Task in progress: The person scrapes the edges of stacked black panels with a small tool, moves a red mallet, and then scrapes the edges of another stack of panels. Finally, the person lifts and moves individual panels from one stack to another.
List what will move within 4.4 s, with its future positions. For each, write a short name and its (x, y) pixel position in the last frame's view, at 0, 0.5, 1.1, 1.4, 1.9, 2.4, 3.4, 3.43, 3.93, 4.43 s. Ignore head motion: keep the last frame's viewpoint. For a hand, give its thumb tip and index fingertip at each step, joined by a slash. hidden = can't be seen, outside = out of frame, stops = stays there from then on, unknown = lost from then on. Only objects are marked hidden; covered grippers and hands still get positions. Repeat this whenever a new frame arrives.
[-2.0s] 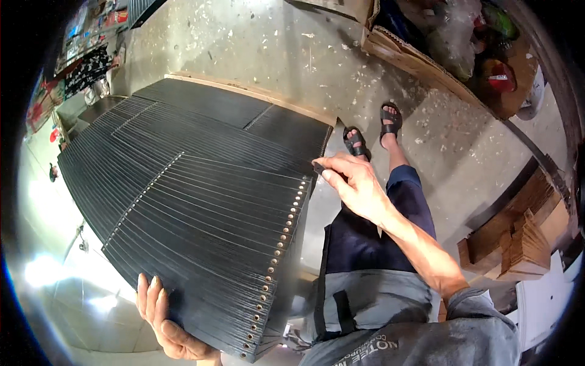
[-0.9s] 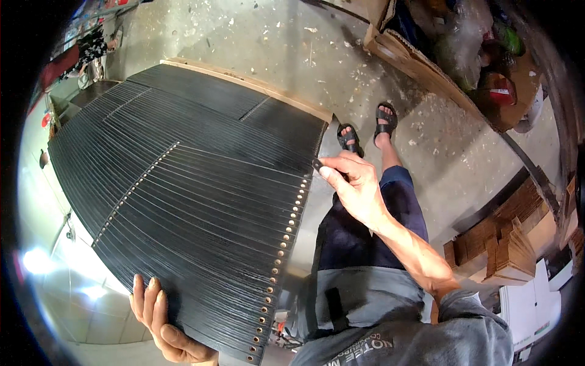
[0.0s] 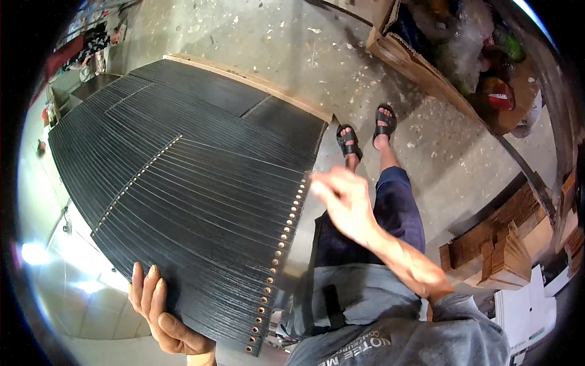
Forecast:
small black scraper blade: (311, 179) (307, 197) (298, 215) (288, 241) hidden hidden hidden hidden hidden (302, 312)
right hand: (313, 190)/(313, 181) (316, 195)/(311, 185) (311, 213)/(305, 201) (302, 236)/(296, 226) (264, 294)/(269, 285) (281, 233)/(290, 231) (310, 160)/(319, 161) (321, 146)/(330, 147) (314, 154)/(322, 157) (297, 317)/(308, 308)

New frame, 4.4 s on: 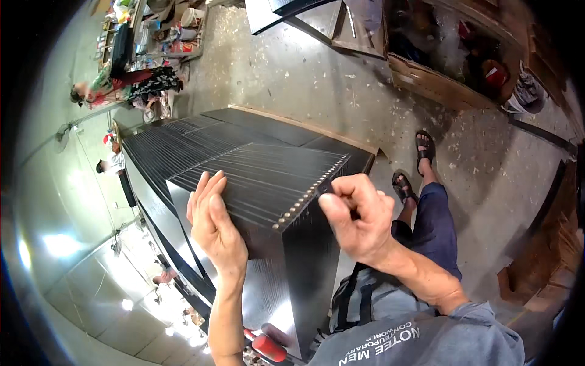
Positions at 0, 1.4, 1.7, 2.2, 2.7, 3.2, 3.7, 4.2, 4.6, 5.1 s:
small black scraper blade: (327, 192) hidden hidden hidden hidden (358, 141) (306, 139) (239, 118) (194, 38) (162, 72)
left hand: (214, 196)/(222, 179) (200, 203)/(208, 178) (200, 204)/(208, 182) (199, 204)/(204, 182) (215, 200)/(224, 185) (225, 198)/(227, 182) (202, 205)/(181, 189) (172, 144)/(165, 131) (276, 5)/(275, 24) (281, 29)/(287, 39)
right hand: (323, 195)/(333, 191) (345, 152)/(345, 156) (355, 149)/(354, 154) (356, 152)/(357, 156) (303, 192)/(312, 187) (359, 143)/(367, 148) (295, 132)/(309, 132) (236, 117)/(254, 115) (193, 32)/(206, 36) (155, 76)/(165, 79)

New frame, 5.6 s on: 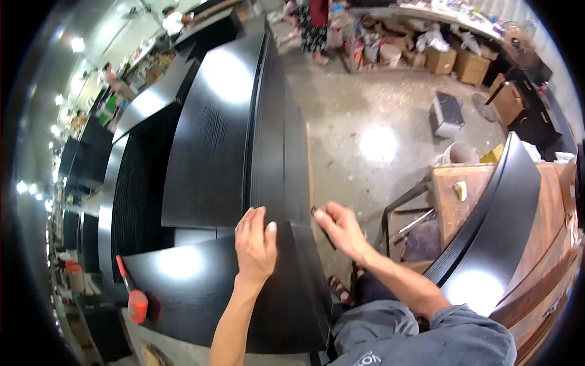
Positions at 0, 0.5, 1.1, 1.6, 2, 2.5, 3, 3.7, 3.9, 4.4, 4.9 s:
small black scraper blade: (320, 222) (308, 199) (283, 214) (285, 217) (287, 211) (288, 212) (294, 206) (286, 207) (292, 209) (304, 207) (314, 208)
left hand: (272, 225)/(264, 210) (276, 227)/(273, 215) stops
right hand: (318, 212)/(322, 220) (311, 197)/(309, 204) (288, 219)/(291, 215) (288, 220)/(291, 218) (291, 213)/(294, 211) (291, 211)/(294, 212) (295, 207)/(296, 210) (290, 209)/(292, 212) (296, 209)/(298, 213) (300, 206)/(303, 211) (309, 208)/(311, 215)

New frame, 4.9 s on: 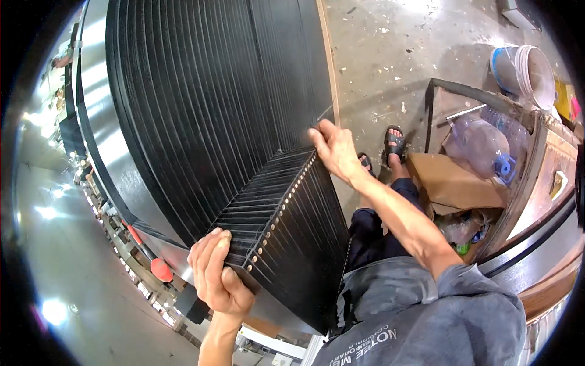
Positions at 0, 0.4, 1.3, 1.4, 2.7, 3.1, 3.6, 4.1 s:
small black scraper blade: (314, 131) (282, 151) (332, 144) (326, 121) (237, 209) (320, 141) (210, 251) (242, 204)
left hand: (227, 268)/(223, 240) (218, 274)/(215, 243) (218, 279)/(211, 248) (227, 272)/(219, 242) (224, 272)/(222, 247) (225, 275)/(221, 245) (228, 262)/(223, 242) (224, 262)/(217, 237)
right hand: (304, 135)/(311, 141) (286, 158)/(293, 160) (331, 138)/(336, 142) (322, 127)/(329, 134) (246, 214)/(261, 211) (319, 138)/(325, 144) (221, 255)/(241, 241) (245, 211)/(264, 203)

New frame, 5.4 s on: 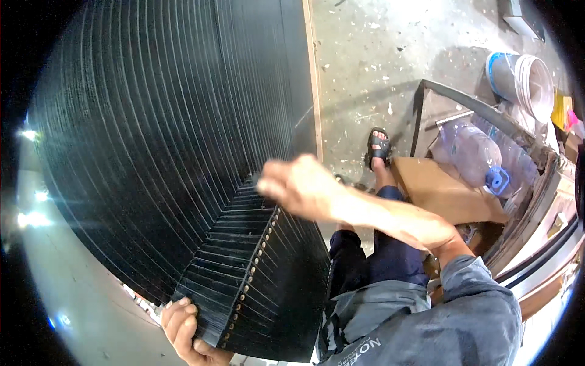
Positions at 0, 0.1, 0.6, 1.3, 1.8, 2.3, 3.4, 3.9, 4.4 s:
small black scraper blade: (258, 178) (259, 177) (267, 166) outside (178, 324) (183, 317) (182, 317) (179, 328) (240, 289)
left hand: (199, 342)/(189, 315) (199, 333)/(191, 306) (211, 316)/(202, 304) outside (192, 333)/(184, 322) (193, 328)/(192, 315) (194, 329)/(193, 315) (195, 336)/(194, 317) (207, 321)/(193, 320)
right hand: (265, 175)/(278, 176) (302, 150)/(310, 150) (255, 164)/(266, 170) outside (247, 267)/(228, 230) (297, 163)/(287, 158) (234, 320)/(206, 306) (180, 349)/(161, 320) (223, 287)/(222, 262)

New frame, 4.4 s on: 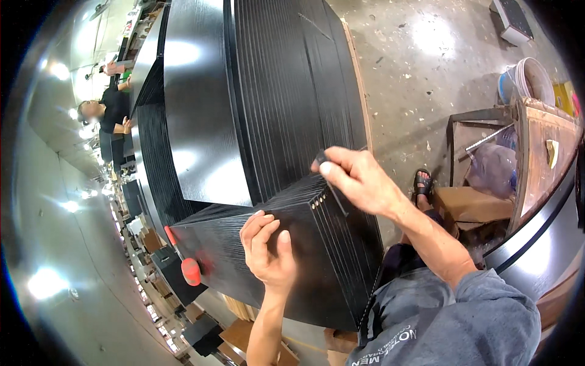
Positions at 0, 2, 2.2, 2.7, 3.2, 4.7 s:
small black scraper blade: (329, 178) hidden hidden hidden (286, 186) hidden
left hand: (286, 230)/(277, 222) (264, 243)/(256, 234) (266, 245)/(258, 234) (265, 247)/(254, 233) (284, 234)/(272, 225) (271, 247)/(253, 233)
right hand: (324, 163)/(321, 163) (348, 156)/(349, 162) (359, 144)/(361, 151) (364, 159)/(368, 164) (301, 189)/(315, 191) (352, 164)/(355, 167)

